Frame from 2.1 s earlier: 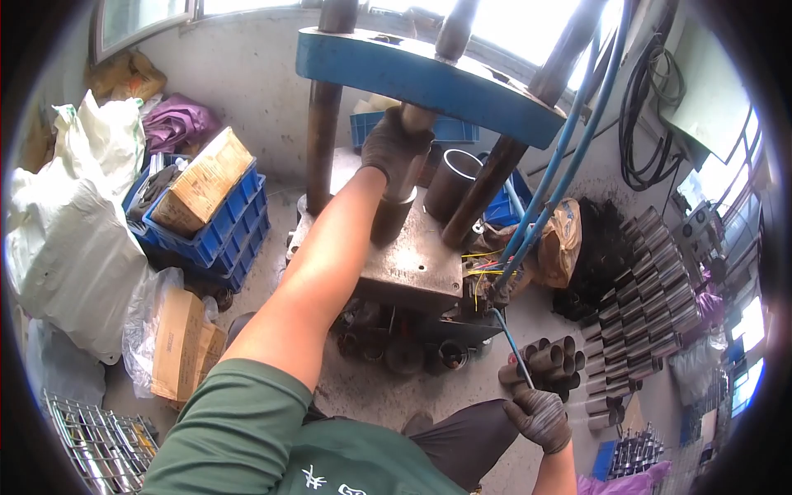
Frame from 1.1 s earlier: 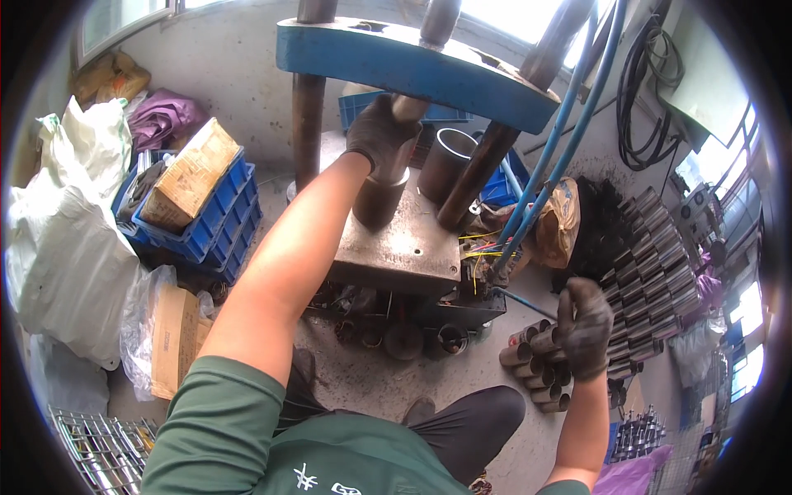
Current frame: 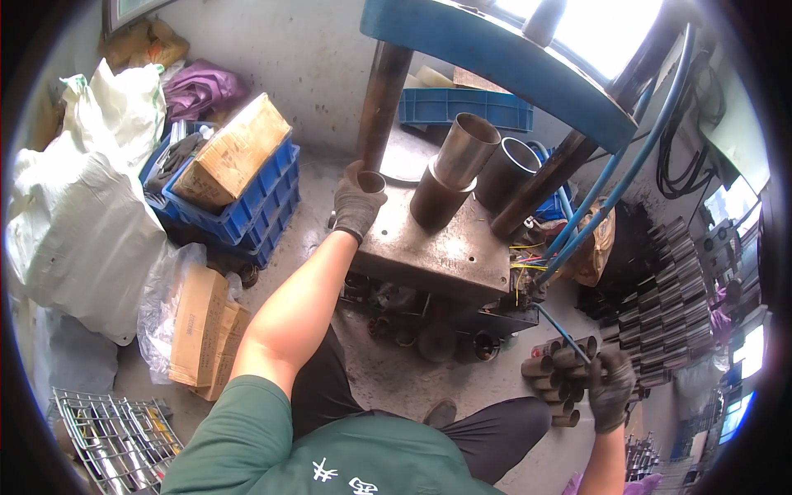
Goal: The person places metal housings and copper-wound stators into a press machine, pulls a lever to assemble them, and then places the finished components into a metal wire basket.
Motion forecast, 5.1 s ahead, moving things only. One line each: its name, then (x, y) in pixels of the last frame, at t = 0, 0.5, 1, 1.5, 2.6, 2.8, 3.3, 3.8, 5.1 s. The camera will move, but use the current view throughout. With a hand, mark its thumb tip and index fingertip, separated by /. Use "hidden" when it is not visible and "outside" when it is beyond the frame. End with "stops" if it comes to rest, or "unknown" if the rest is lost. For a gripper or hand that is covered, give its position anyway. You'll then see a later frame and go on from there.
empty steel motor housing: (467, 150) (467, 150) (459, 148) (459, 148) (501, 259) (503, 285) (489, 276) (462, 260) (478, 289)
left hand: (381, 193)/(360, 165) (404, 186)/(395, 162) (456, 220)/(450, 202) (456, 209)/(453, 196) (501, 291)/(491, 243) (489, 319)/(490, 261) (478, 285)/(471, 241) (434, 224)/(462, 241) (465, 333)/(491, 279)
right hand: (596, 363)/(601, 360) (506, 283)/(518, 250) (462, 129)/(484, 112) (460, 131)/(487, 109) (470, 295)/(490, 265) (502, 292)/(486, 276) (504, 305)/(481, 283) (496, 312)/(486, 286) (492, 309)/(480, 291)

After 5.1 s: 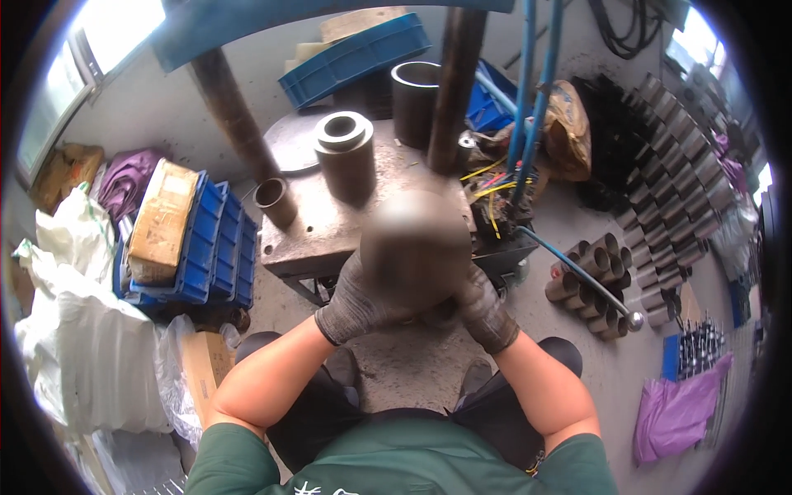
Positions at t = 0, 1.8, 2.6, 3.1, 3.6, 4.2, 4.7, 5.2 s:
empty steel motor housing: (416, 251) (623, 289) hidden hidden hidden hidden hidden hidden
wide dark steel die sleeve: (346, 163) (346, 163) (346, 163) (342, 165) (357, 160) (420, 201) stops
narrow thick-walled steel sleeve: (340, 127) (340, 127) (340, 127) (334, 131) (369, 143) hidden hidden (358, 213)
left hand: (428, 304)/(421, 234) (379, 279)/(375, 243) (403, 260)/(387, 248) (351, 213)/(347, 208) (341, 192)/(328, 180) (366, 190)/(366, 170) (369, 183)/(379, 169) (343, 203)/(333, 180)
right hand: (444, 267)/(428, 248) (622, 292)/(616, 294) (525, 300)/(525, 290) (349, 170)/(341, 132) (344, 186)/(333, 135) (432, 228)/(444, 176) (441, 219)/(454, 159) (438, 212)/(445, 169)

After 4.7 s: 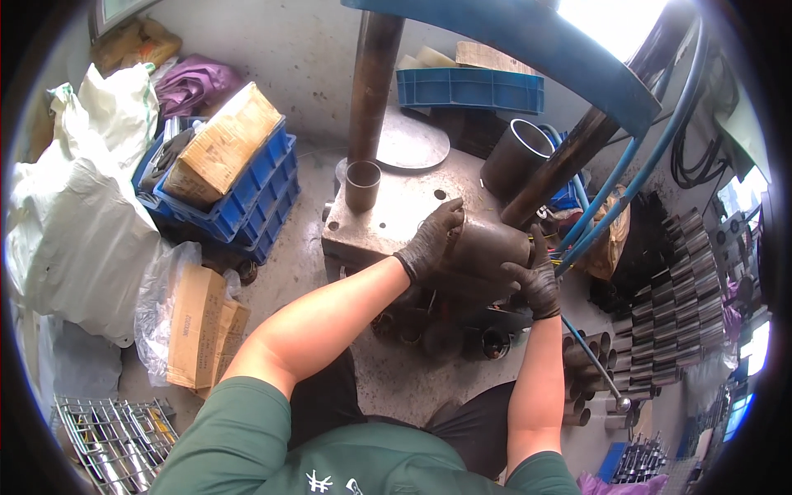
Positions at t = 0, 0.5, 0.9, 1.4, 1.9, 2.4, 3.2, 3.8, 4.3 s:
wide dark steel die sleeve: (490, 249) (494, 249) (486, 243) (469, 188) (448, 176) stops
narrow thick-walled steel sleeve: hidden (436, 232) (404, 230) (413, 239) (457, 255) (500, 262) (505, 234) stops
copper-wound stator: hidden hidden hidden (372, 215) (417, 235) (408, 235) (428, 250) (460, 320) (455, 326)
left hand: (464, 213)/(468, 202) (427, 217)/(420, 191) (374, 213)/(368, 191) (381, 226)/(375, 192) (428, 258)/(426, 210) (417, 225)/(416, 196) (427, 239)/(441, 218) (456, 316)/(485, 298) (450, 277)/(460, 246)
right hand: (504, 270)/(531, 224) (506, 264)/(521, 229) (505, 258)/(505, 242) (478, 214)/(486, 190) (480, 258)/(467, 259) (533, 261)/(517, 254) (523, 260)/(533, 241) (486, 297)/(445, 312) (459, 329)/(451, 301)

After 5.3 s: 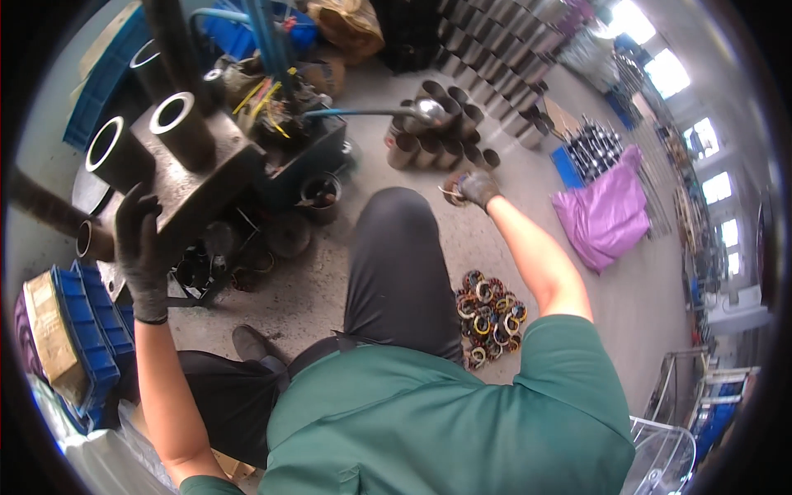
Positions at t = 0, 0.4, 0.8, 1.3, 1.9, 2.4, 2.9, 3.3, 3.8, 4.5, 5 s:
copper-wound stator: (457, 189) (459, 325) (437, 305) (459, 279) hidden hidden hidden hidden hidden hidden hidden
steel motor housing with wired stator: hidden hidden hidden hidden hidden hidden hidden hidden hidden (223, 223) (261, 213)
left hand: (162, 214)/(152, 197) (189, 246)/(187, 216) (224, 273)/(226, 248) (232, 281)/(232, 261) (232, 263)/(221, 246) (114, 444)/(96, 436) unknown
right hand: (461, 182)/(461, 181) (454, 320)/(458, 317) (428, 306)/(438, 303) (456, 272)/(462, 268) (297, 254)/(285, 247) (227, 391)/(221, 390) (247, 290)/(245, 288) (262, 253)/(262, 248) (258, 250)/(235, 254) (221, 280)/(194, 187) (247, 263)/(227, 190)

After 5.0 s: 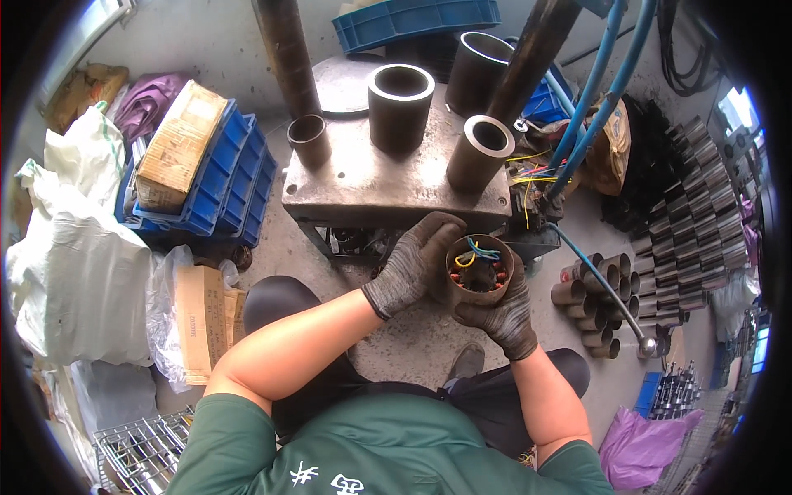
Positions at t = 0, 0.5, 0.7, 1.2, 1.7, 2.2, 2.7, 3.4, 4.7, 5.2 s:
press lever with ball knob: (603, 281) (603, 281) (603, 281) (603, 281) (603, 281) (603, 281) (603, 281) (603, 281) (601, 228) (597, 222)
steel motor housing with wired stator: (478, 271) (473, 255) (463, 249) (444, 229) (457, 170) (472, 62) (422, 65) (425, 64) (407, 47) (395, 65)
left hand: (454, 230)/(461, 225) (471, 248)/(453, 238) (471, 241)/(469, 233) (396, 170)/(416, 177) (377, 141)/(405, 142) (419, 141)/(441, 152) (466, 162)/(473, 178) (488, 192)/(485, 195) (417, 94)/(403, 53) (438, 45)/(414, 14)
right hand: (453, 310)/(489, 245) (443, 287)/(475, 233) (457, 278)/(467, 227) (429, 280)/(466, 198) (461, 211)/(507, 144) (500, 38)/(500, 40) (409, 27)/(422, 18) (401, 22)/(424, 11) (672, 219)/(690, 211) (675, 205)/(689, 195)

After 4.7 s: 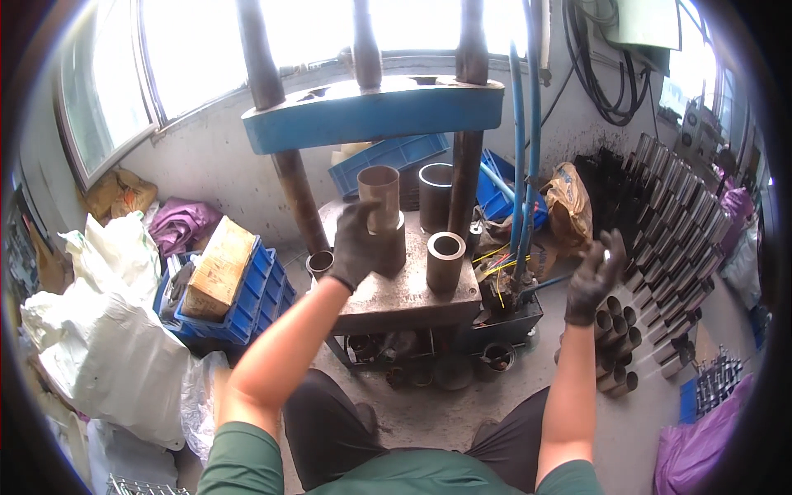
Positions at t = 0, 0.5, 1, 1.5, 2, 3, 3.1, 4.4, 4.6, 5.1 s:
press lever with ball knob: (552, 282) (548, 279) (562, 283) (565, 285) (558, 276) (518, 303) stops
narrow thick-walled steel sleeve: (444, 261) (444, 261) (444, 261) (444, 261) (444, 261) (455, 262) (460, 260) (396, 145) stops
steel motor housing with wired stator: (379, 197) (377, 207) (374, 208) (378, 209) (388, 197) (397, 199) stops
left hand: (391, 228)/(377, 202) (401, 187)/(383, 164) (385, 179)/(373, 167) (398, 182)/(382, 168) (406, 189)/(399, 170) (451, 398)/(453, 387) (453, 398)/(455, 386) (465, 381)/(468, 370) (474, 373)/(477, 360) (472, 376)/(473, 363)
right hand: (598, 246)/(612, 230) (597, 233)/(607, 219) (611, 236)/(611, 227) (627, 241)/(612, 229) (591, 217)/(590, 214) (449, 272)/(470, 239) (448, 271)/(473, 238) (390, 140)/(405, 117) (388, 140)/(401, 115) (380, 147)/(399, 128)

